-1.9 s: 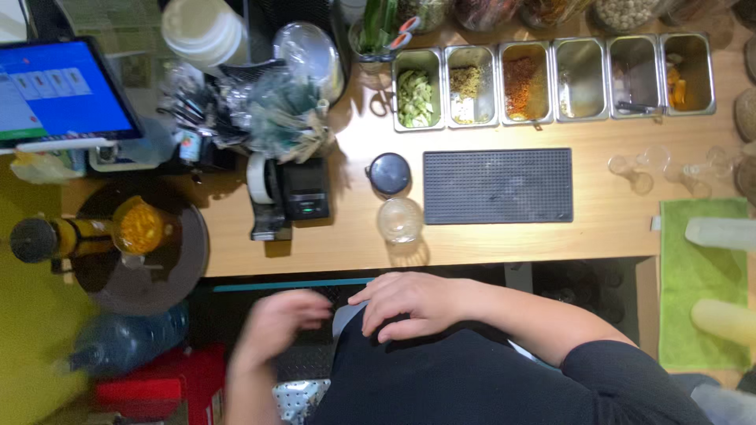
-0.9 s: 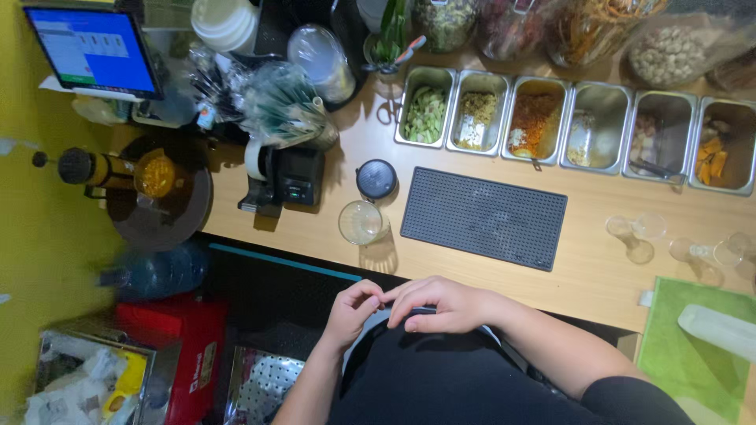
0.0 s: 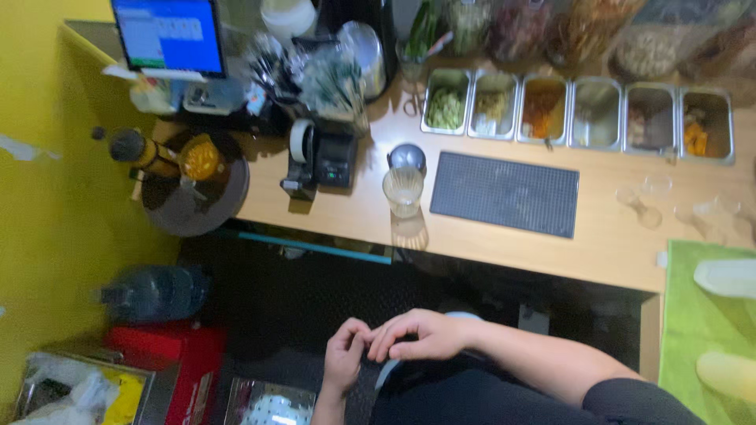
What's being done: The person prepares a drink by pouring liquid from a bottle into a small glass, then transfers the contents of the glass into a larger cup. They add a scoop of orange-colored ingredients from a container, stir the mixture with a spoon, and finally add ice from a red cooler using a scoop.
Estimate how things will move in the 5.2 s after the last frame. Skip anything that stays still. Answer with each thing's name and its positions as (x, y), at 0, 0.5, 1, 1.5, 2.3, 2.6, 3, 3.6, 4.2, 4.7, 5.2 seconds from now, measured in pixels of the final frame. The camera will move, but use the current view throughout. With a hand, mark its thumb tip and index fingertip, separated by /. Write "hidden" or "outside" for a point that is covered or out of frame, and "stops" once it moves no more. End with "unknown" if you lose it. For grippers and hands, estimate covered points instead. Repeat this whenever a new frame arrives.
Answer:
left hand: (363, 332)/(368, 337) (398, 282)/(404, 285) (388, 317)/(392, 319) (392, 309)/(395, 309) (385, 359)/(383, 348) outside outside outside outside outside outside/(366, 389)
right hand: (394, 357)/(384, 362) (451, 296)/(440, 302) (443, 315)/(435, 324) (425, 298)/(417, 307) (400, 341)/(400, 355) (381, 406)/(389, 417) outside outside outside outside outside

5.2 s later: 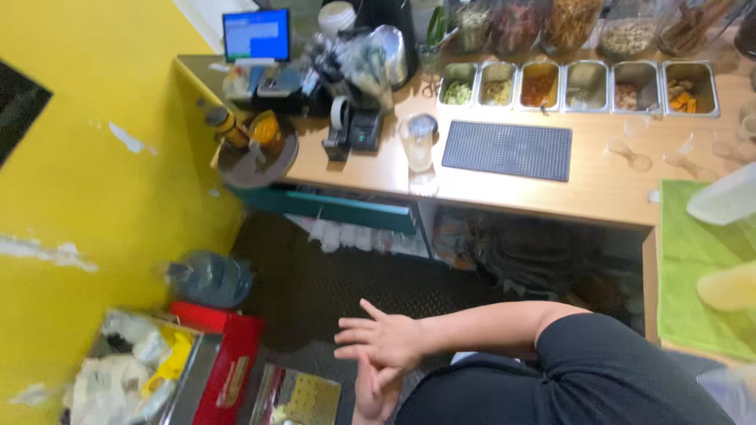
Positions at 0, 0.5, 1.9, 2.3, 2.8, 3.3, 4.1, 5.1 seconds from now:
left hand: (358, 350)/(380, 324) (428, 303)/(434, 285) (409, 385)/(407, 391) (388, 354)/(399, 338) (401, 356)/(410, 349) (404, 360)/(409, 361) (367, 330)/(379, 330) outside/(462, 421)
right hand: (378, 400)/(340, 363) (418, 305)/(377, 271) outside outside outside outside (385, 373)/(388, 373) outside

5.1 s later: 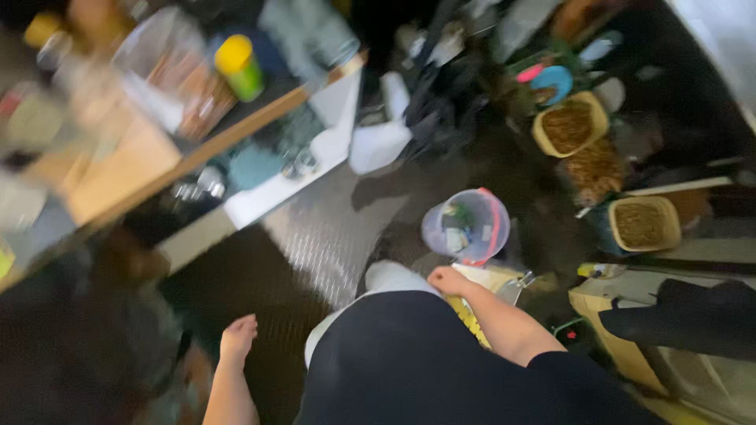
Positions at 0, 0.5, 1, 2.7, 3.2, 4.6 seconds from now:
yellow-white strainer with dark handle: hidden hidden hidden hidden (226, 317) outside
left hand: (261, 305)/(263, 302) (401, 176)/(397, 179) (399, 98)/(393, 112) (373, 175)/(365, 171) (291, 317)/(271, 311) outside
right hand: (414, 278)/(418, 277) (480, 190)/(479, 195) (519, 98)/(517, 101) unknown

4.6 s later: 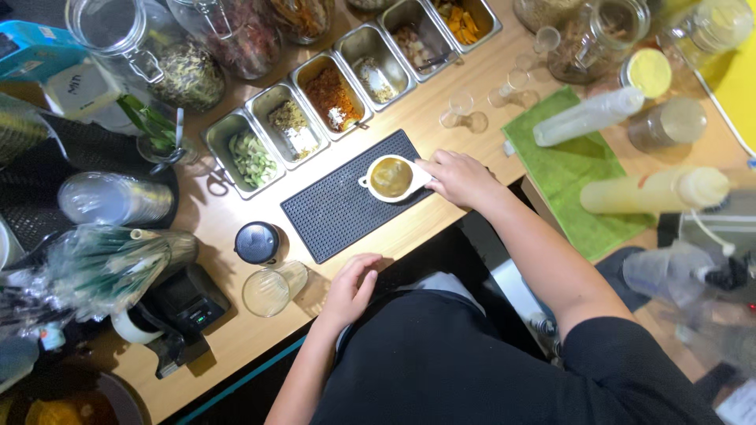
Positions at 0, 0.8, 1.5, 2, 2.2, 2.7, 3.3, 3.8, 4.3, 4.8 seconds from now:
yellow-white strainer with dark handle: (396, 178) (422, 183) (417, 176) (418, 177) (413, 168) (416, 174) (423, 174) (421, 166) (424, 174) (424, 174)
left hand: (374, 273)/(379, 258) (380, 245)/(377, 234) (376, 248)/(374, 231) (376, 246)/(373, 230) (371, 238)/(369, 225) (371, 238)/(370, 228) (377, 249)/(374, 234) (372, 243)/(370, 228) (379, 244)/(374, 229) (381, 247)/(377, 232)
right hand: (428, 186)/(418, 161) (449, 191)/(433, 161) (435, 178)/(429, 156) (436, 179)/(428, 155) (435, 176)/(425, 151) (438, 177)/(438, 166) (446, 175)/(426, 148) (444, 166)/(422, 142) (448, 173)/(424, 149) (437, 222)/(431, 206)

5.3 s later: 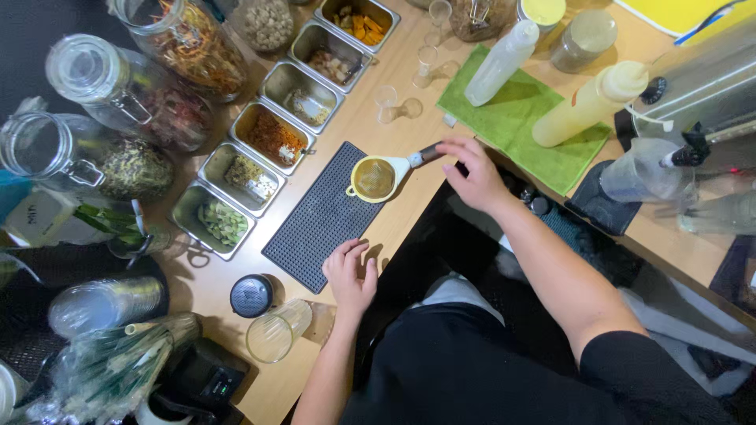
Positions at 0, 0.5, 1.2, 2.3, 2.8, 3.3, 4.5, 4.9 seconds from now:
translucent white squeeze bottle: (501, 64) (501, 64) (507, 58) outside outside outside outside outside
small clear measuring jigger: (425, 66) (434, 67) (524, 164) (336, 397) (309, 415) (299, 385) (285, 396) (283, 391)
left hand: (372, 260)/(364, 246) (369, 256)/(364, 248) (510, 87)/(493, 51) outside outside outside outside outside
right hand: (443, 170)/(438, 152) (417, 101)/(416, 70) (510, 194)/(503, 173) (369, 378)/(346, 401) (345, 395)/(317, 418) (336, 367)/(308, 389) (323, 385)/(294, 403) (323, 383)/(295, 397)

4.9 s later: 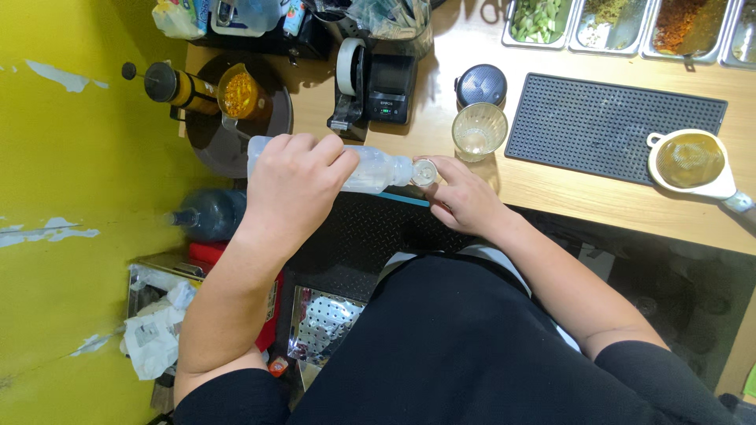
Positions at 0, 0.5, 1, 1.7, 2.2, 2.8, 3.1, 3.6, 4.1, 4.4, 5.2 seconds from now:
translucent white squeeze bottle: (334, 166) (332, 160) (376, 149) (397, 148) (353, 154) outside outside outside stops
small clear measuring jigger: (425, 174) (425, 169) (463, 161) (499, 163) (492, 157) (490, 152) (489, 150) (488, 146) (493, 141) (495, 139) (501, 133)
left hand: (336, 170)/(340, 166) (335, 163)/(343, 155) (381, 174)/(368, 136) (416, 165)/(398, 137) (388, 186)/(382, 153) outside outside outside (550, 240)/(575, 216) (418, 176)/(417, 164) (467, 147)/(461, 103)
right hand: (433, 206)/(416, 186) (432, 202)/(413, 178) (456, 198)/(440, 168) (508, 157)/(490, 143) (468, 167)/(481, 136) (429, 186)/(419, 156) (480, 166)/(466, 133) (489, 162)/(479, 126) (486, 159)/(481, 127) (479, 151)/(482, 124) (481, 139)/(494, 113)

